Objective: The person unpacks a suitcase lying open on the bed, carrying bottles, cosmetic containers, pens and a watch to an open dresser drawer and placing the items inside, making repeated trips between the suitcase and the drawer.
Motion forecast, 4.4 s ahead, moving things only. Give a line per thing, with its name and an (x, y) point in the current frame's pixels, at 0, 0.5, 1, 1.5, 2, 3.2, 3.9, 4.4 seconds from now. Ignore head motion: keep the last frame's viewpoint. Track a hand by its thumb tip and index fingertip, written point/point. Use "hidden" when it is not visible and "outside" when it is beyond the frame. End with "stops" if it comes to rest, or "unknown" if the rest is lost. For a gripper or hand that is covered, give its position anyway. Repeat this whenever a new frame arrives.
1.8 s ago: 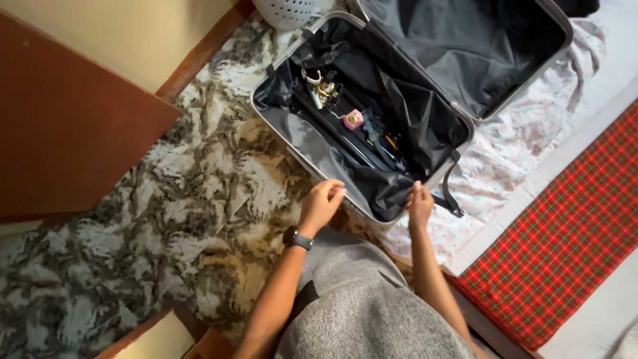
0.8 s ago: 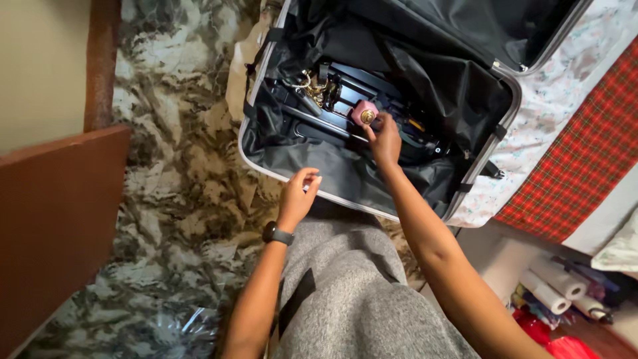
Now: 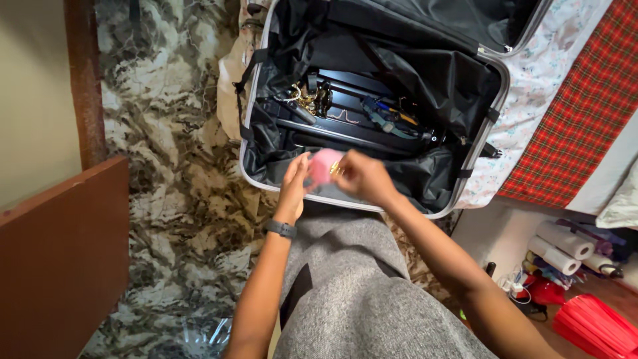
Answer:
pink perfume bottle with gold cap: (325, 167) (305, 180) (309, 166) (318, 165) (316, 176) (340, 180) (328, 170) (332, 165)
red perfume bottle with black cap: hidden hidden (390, 44) (390, 44) hidden (336, 158) (323, 157) (327, 152)
black suitcase lining flap: (404, 62) (408, 64) (360, 24) (373, 9) stops
left hand: (301, 164)/(308, 158) (290, 159)/(306, 162) (293, 146)/(307, 147) (302, 145)/(317, 146) (301, 154)/(316, 148) (321, 146)/(349, 144) (306, 143)/(333, 136) (309, 138)/(337, 131)
right hand: (334, 177)/(343, 170) (411, 61)/(390, 75) (433, 18)/(435, 7) (409, 43)/(404, 28) (387, 34)/(389, 19) (389, 61)/(385, 41) (431, 36)/(432, 14) (439, 25)/(445, 17)

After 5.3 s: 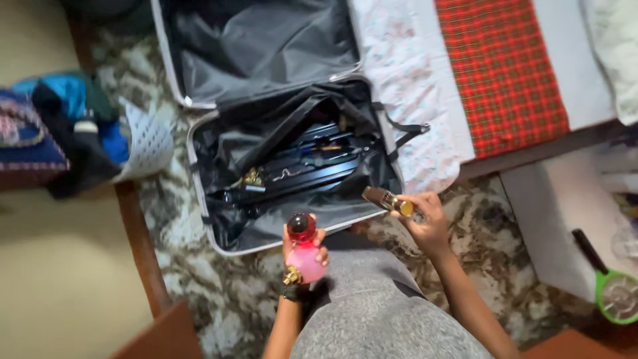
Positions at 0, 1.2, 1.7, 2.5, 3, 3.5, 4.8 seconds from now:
pink perfume bottle with gold cap: (304, 265) (359, 293) outside outside outside outside outside
red perfume bottle with black cap: (301, 227) (371, 251) outside outside outside outside outside
slim brown bottle with gold cap: (387, 201) outside outside outside outside outside outside
left hand: (284, 228)/(311, 217) (397, 272)/(407, 298) outside outside outside outside outside
right hand: (393, 214)/(400, 197) outside outside outside outside outside outside

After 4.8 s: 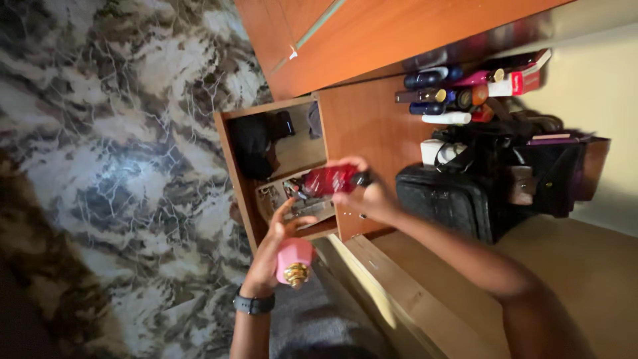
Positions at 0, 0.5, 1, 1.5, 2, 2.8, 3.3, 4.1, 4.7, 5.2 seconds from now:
pink perfume bottle with gold cap: (295, 261) (299, 230) (312, 227) (300, 227) (273, 259) (386, 83) (382, 74) (378, 126) hidden hidden
red perfume bottle with black cap: (332, 181) (428, 102) (428, 101) (414, 110) (414, 110) (414, 110) (414, 110) (414, 110) hidden hidden
left hand: (274, 221)/(293, 199) (259, 207)/(288, 197) (269, 206)/(300, 205) (263, 203)/(283, 197) (295, 192)/(309, 184) (237, 251)/(245, 242) (226, 258)/(238, 249) (225, 293)/(234, 285) outside unknown
right hand: (337, 198)/(341, 164) (416, 101)/(443, 97) (416, 102)/(445, 96) (331, 265)/(310, 220) (322, 246)/(309, 209) (389, 101)/(398, 78) (395, 89)/(405, 71) (252, 285)/(244, 269) outside outside

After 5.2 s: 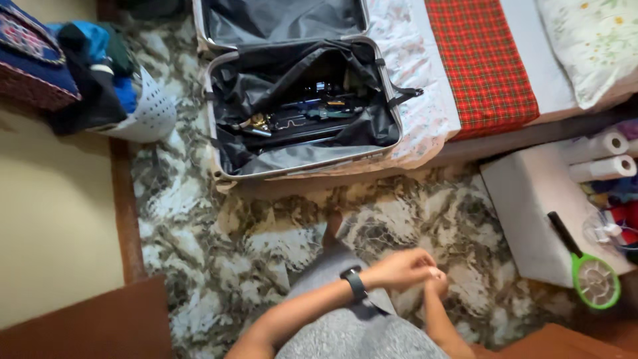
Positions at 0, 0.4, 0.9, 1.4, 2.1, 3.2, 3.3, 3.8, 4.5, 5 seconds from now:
dark purple perfume bottle with round cap: (321, 89) (321, 89) (321, 89) (335, 83) (332, 161) (344, 179) (339, 180) (341, 171) (328, 177) (321, 185)
clear bottle with white label and cream cap: hidden hidden hidden hidden (371, 78) (366, 95) (363, 97) (344, 131) (335, 151) (327, 157)
teal bottle: hidden hidden hidden hidden hidden hidden hidden (377, 67) (380, 95) (360, 96)
left hand: (429, 274)/(427, 269) (367, 166)/(369, 168) (334, 139)/(339, 140) (324, 129)/(331, 129) (319, 136)/(330, 144) (330, 147)/(344, 151) (328, 146)/(342, 149) (322, 138)/(336, 136) (314, 147)/(325, 150) (307, 156)/(318, 158)
right hand: (434, 271)/(435, 270) (393, 147)/(395, 146) (336, 88)/(335, 77) (337, 90)/(335, 76) (363, 100)/(366, 88) (360, 94)/(367, 94) (360, 96)/(363, 95) (345, 134)/(349, 123) (373, 104)/(383, 111) (364, 96)/(364, 103)

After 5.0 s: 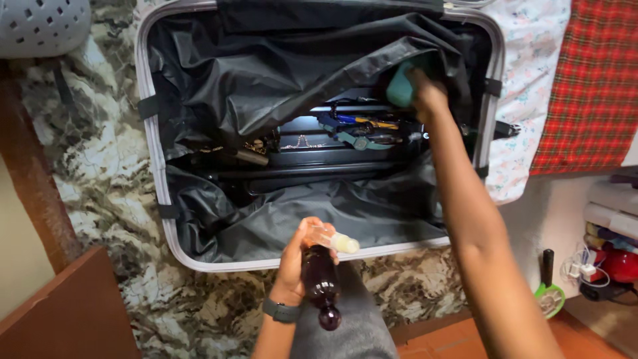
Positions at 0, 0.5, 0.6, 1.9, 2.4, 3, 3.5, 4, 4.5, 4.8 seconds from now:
dark purple perfume bottle with round cap: (321, 281) (328, 327) (336, 346) outside outside outside outside outside outside outside
clear bottle with white label and cream cap: (333, 239) (339, 277) (352, 292) outside outside outside outside outside outside outside
teal bottle: (404, 84) (453, 265) (471, 324) outside outside outside outside outside outside outside
left hand: (301, 224)/(319, 226) (323, 264)/(348, 272) (340, 284)/(365, 297) outside outside outside outside outside outside outside
right hand: (410, 76)/(408, 83) (467, 258)/(439, 232) (489, 319)/(457, 284) outside outside outside outside outside outside outside

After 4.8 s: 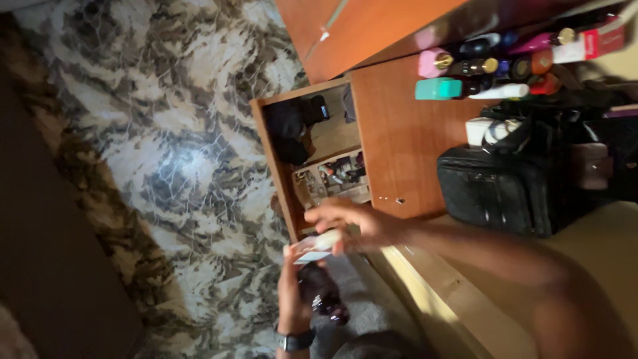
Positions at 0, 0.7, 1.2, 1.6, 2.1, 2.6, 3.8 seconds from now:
dark purple perfume bottle with round cap: (320, 291) (292, 300) (292, 306) (288, 305) (292, 304) (295, 298) (382, 133)
clear bottle with white label and cream cap: (315, 247) (412, 96) (425, 67) (428, 71) stops
left hand: (287, 248)/(311, 242) (268, 255)/(288, 243) (268, 263)/(281, 265) (264, 261)/(279, 263) (270, 260)/(284, 262) stops
right hand: (338, 243)/(318, 213) (415, 113)/(422, 103) (429, 75)/(434, 65) (426, 104)/(454, 89) (429, 101)/(437, 98) (387, 143)/(388, 137) (377, 147)/(389, 125)

